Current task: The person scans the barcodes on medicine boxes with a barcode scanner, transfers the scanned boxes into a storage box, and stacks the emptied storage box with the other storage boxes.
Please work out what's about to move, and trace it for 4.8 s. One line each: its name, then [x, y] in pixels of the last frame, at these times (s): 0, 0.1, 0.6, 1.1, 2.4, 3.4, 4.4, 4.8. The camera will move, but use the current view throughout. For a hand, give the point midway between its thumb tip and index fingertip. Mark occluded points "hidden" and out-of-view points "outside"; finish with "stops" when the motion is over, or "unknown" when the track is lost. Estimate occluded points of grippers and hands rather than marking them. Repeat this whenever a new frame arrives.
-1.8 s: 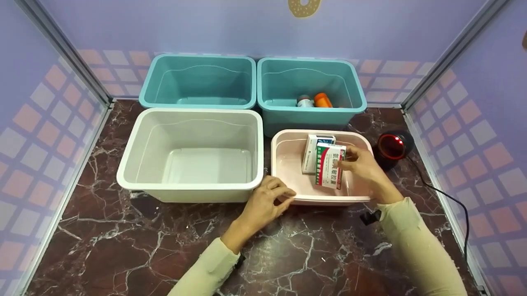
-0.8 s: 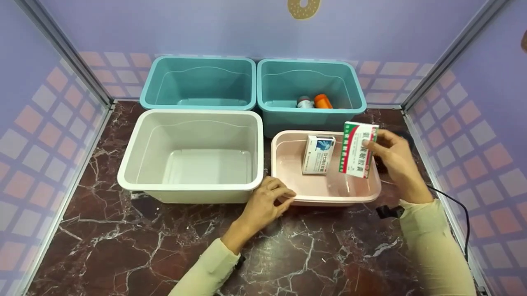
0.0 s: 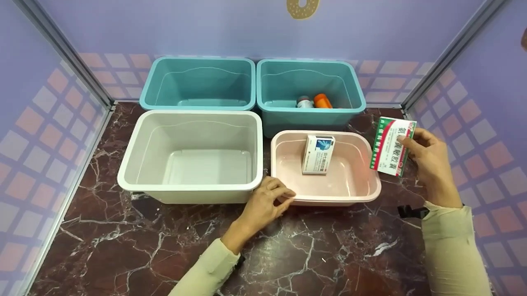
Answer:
white medicine box with red and green stripes: [393, 146] [395, 147] [402, 154] [396, 164] [384, 178] [391, 170] [395, 148] [376, 140]
right hand: [396, 132] [398, 133] [405, 139] [398, 150] [382, 164] [393, 155] [395, 132] [377, 124]

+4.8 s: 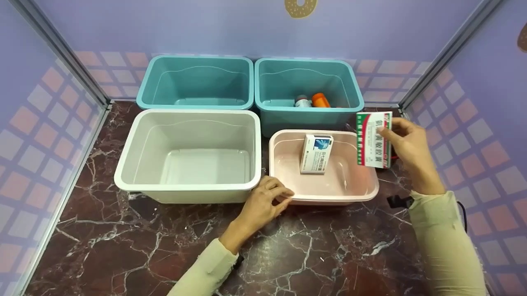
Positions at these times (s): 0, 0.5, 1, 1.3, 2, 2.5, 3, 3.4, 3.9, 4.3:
white medicine box with red and green stripes: [374, 140] [346, 134] [326, 125] [315, 120] [290, 103] [275, 94] [264, 84] [254, 81] [244, 82] [240, 82]
right hand: [375, 123] [349, 120] [330, 113] [319, 108] [296, 94] [281, 86] [269, 79] [259, 76] [249, 77] [245, 76]

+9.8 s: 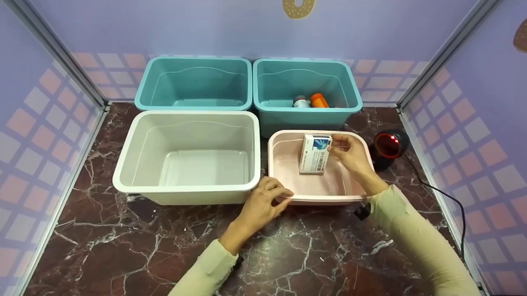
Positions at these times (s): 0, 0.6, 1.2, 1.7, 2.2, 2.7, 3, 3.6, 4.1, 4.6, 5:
white medicine box with blue picture: [315, 155] [315, 154] [315, 157] [315, 160] [319, 159] [324, 156] [330, 152] [347, 146] [364, 141] [382, 141] [395, 141]
right hand: [327, 140] [325, 141] [324, 145] [322, 153] [326, 152] [331, 151] [338, 148] [356, 141] [374, 137] [392, 137] [404, 138]

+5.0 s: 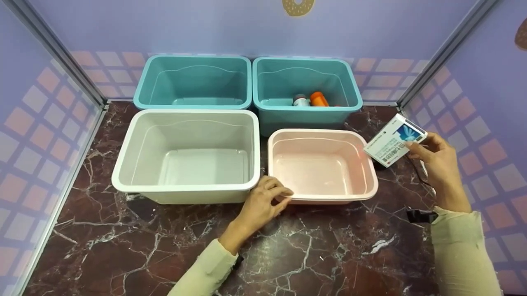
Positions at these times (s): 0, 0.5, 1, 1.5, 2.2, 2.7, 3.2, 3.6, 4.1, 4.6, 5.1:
white medicine box with blue picture: [395, 141] [402, 143] [400, 150] [399, 152] [401, 156] [399, 160] [400, 161] [398, 157] [395, 154] [401, 159] [404, 158]
right hand: [404, 137] [412, 142] [409, 149] [408, 153] [410, 158] [409, 162] [409, 164] [406, 160] [404, 157] [410, 161] [412, 162]

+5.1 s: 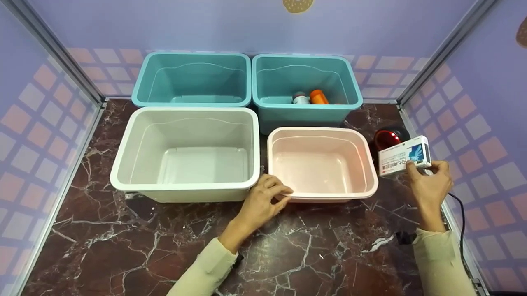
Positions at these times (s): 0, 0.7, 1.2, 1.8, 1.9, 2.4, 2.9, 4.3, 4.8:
white medicine box with blue picture: [404, 156] [401, 157] [397, 152] [395, 149] [395, 149] [399, 149] [403, 152] [403, 136] [389, 125]
right hand: [413, 160] [409, 161] [405, 156] [402, 152] [402, 153] [406, 153] [412, 156] [414, 138] [400, 127]

